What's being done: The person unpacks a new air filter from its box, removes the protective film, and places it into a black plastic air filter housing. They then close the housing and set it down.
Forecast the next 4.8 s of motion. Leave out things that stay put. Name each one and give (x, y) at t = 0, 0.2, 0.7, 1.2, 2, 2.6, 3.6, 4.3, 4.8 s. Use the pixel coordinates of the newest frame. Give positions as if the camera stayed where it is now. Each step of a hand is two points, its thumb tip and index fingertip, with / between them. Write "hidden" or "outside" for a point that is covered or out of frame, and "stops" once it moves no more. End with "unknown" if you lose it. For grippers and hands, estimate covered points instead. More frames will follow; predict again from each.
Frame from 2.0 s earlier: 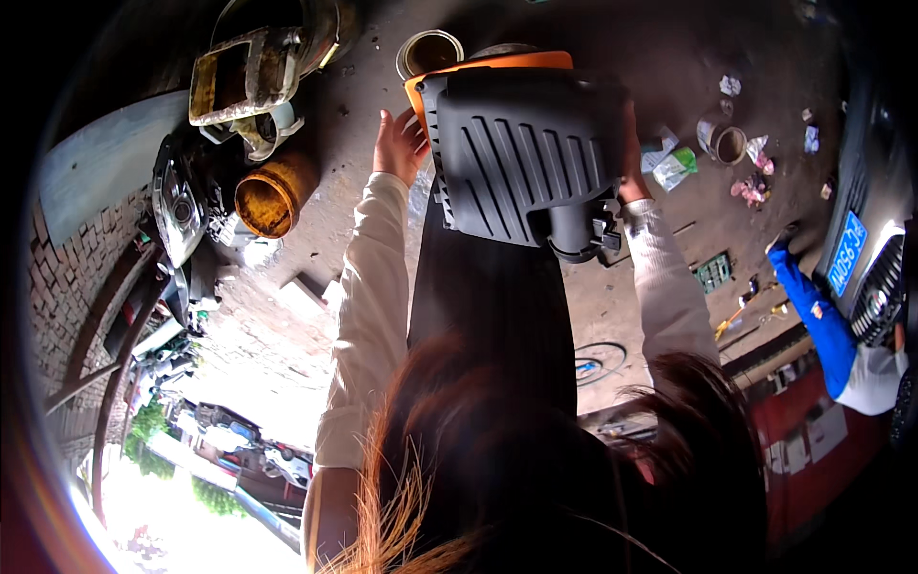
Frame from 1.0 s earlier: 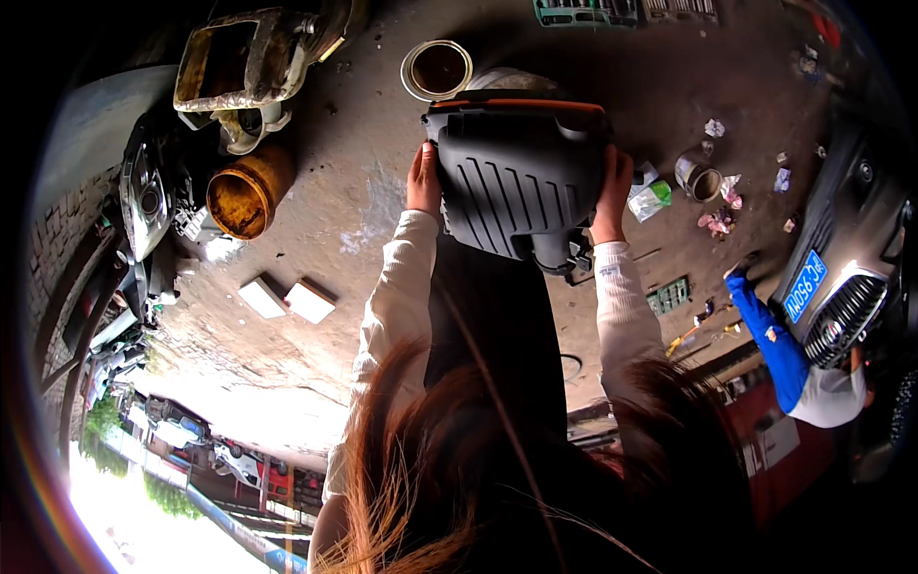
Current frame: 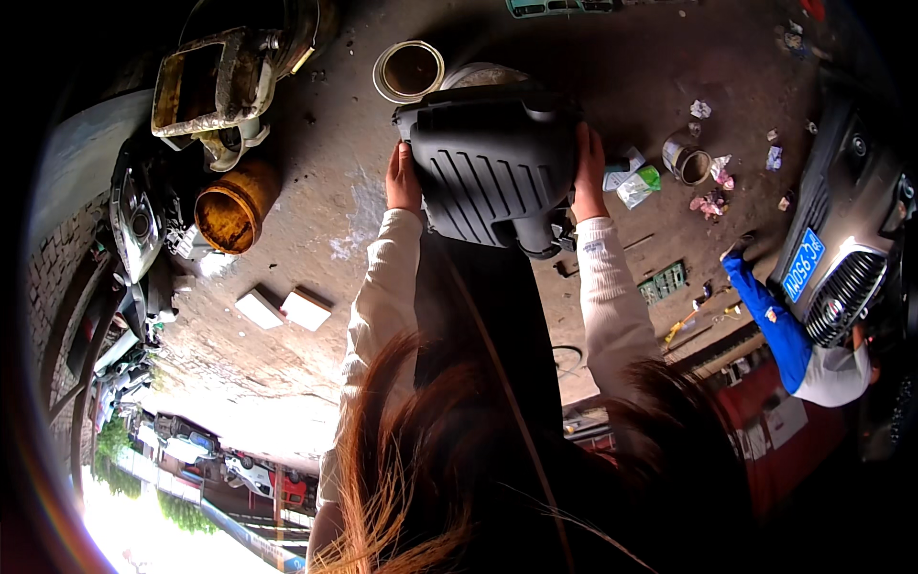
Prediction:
black plastic air filter housing: (491, 165) (491, 164) (464, 145) (456, 141) (458, 144) (480, 177) (467, 160) (492, 153) (554, 150)
left hand: (399, 144)/(407, 138) (398, 144)/(410, 140) (385, 133)/(384, 132) (386, 141)/(374, 139) (424, 180)/(396, 174) (390, 165)/(403, 171) (383, 141)/(392, 142) (484, 195)/(494, 184) (503, 172)/(482, 162)
right hand: (581, 125)/(572, 125) (583, 124)/(568, 121) (540, 93)/(537, 98) (538, 179)/(557, 173) (585, 142)/(564, 143) (583, 148)/(573, 144) (568, 103)/(553, 118) (553, 55)/(551, 78) (497, 51)/(500, 51)

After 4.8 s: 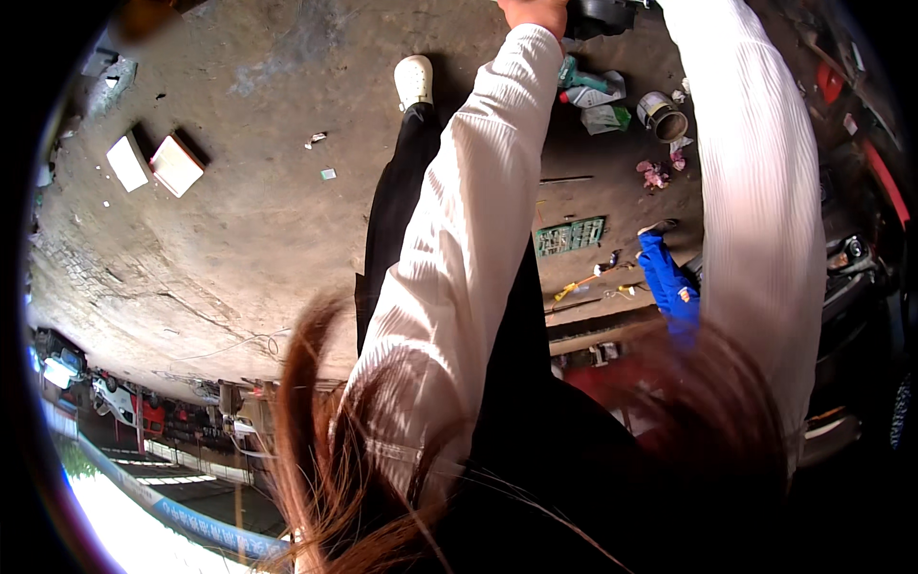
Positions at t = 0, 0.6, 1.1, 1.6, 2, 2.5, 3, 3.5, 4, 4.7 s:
black plastic air filter housing: (600, 14) outside outside outside outside outside outside outside outside (313, 15)
orange-rimmed air filter: hidden hidden hidden hidden hidden hidden outside outside outside (258, 50)
left hand: outside (531, 9)/(518, 16) (480, 5)/(473, 9) outside (472, 2)/outside outside (438, 33)/(411, 15) (268, 6)/(216, 3) outside (319, 75)/(314, 54)
right hand: outside outside (663, 121)/(676, 108) (777, 277)/(782, 276) (811, 435)/(808, 432) (812, 473)/(822, 456) (827, 225)/(820, 244) outside outside/(313, 3) (353, 46)/(356, 45)

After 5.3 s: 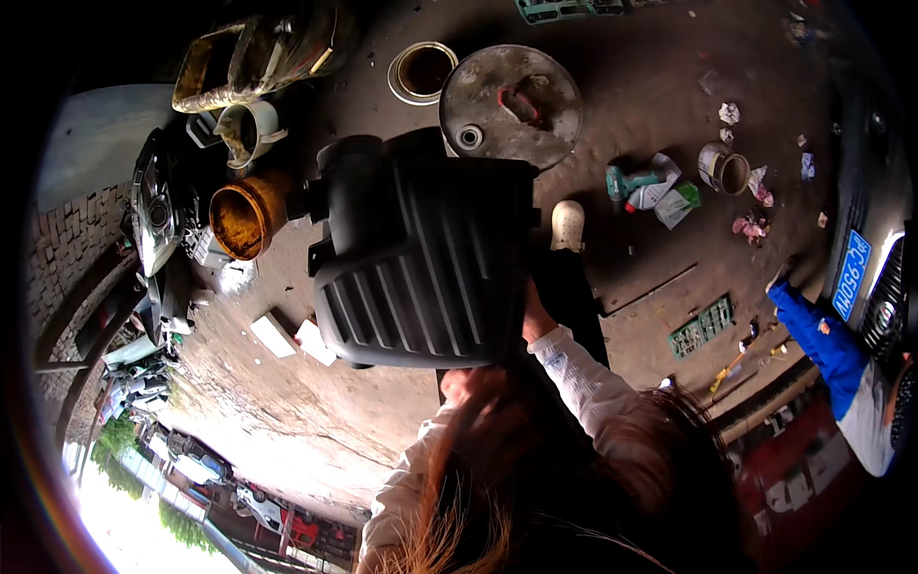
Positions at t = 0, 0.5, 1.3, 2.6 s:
black plastic air filter housing: (423, 251) (523, 138) (551, 91) (512, 117)
orange-rimmed air filter: (367, 230) (417, 151) (478, 129) (411, 106)
left hand: (488, 362)/(481, 366) (605, 275)/(602, 257) (540, 210)/(505, 186) (438, 186)/(423, 170)
right hand: (507, 269)/(488, 261) (607, 182)/(588, 174) (632, 120)/(611, 116) (618, 152)/(612, 142)

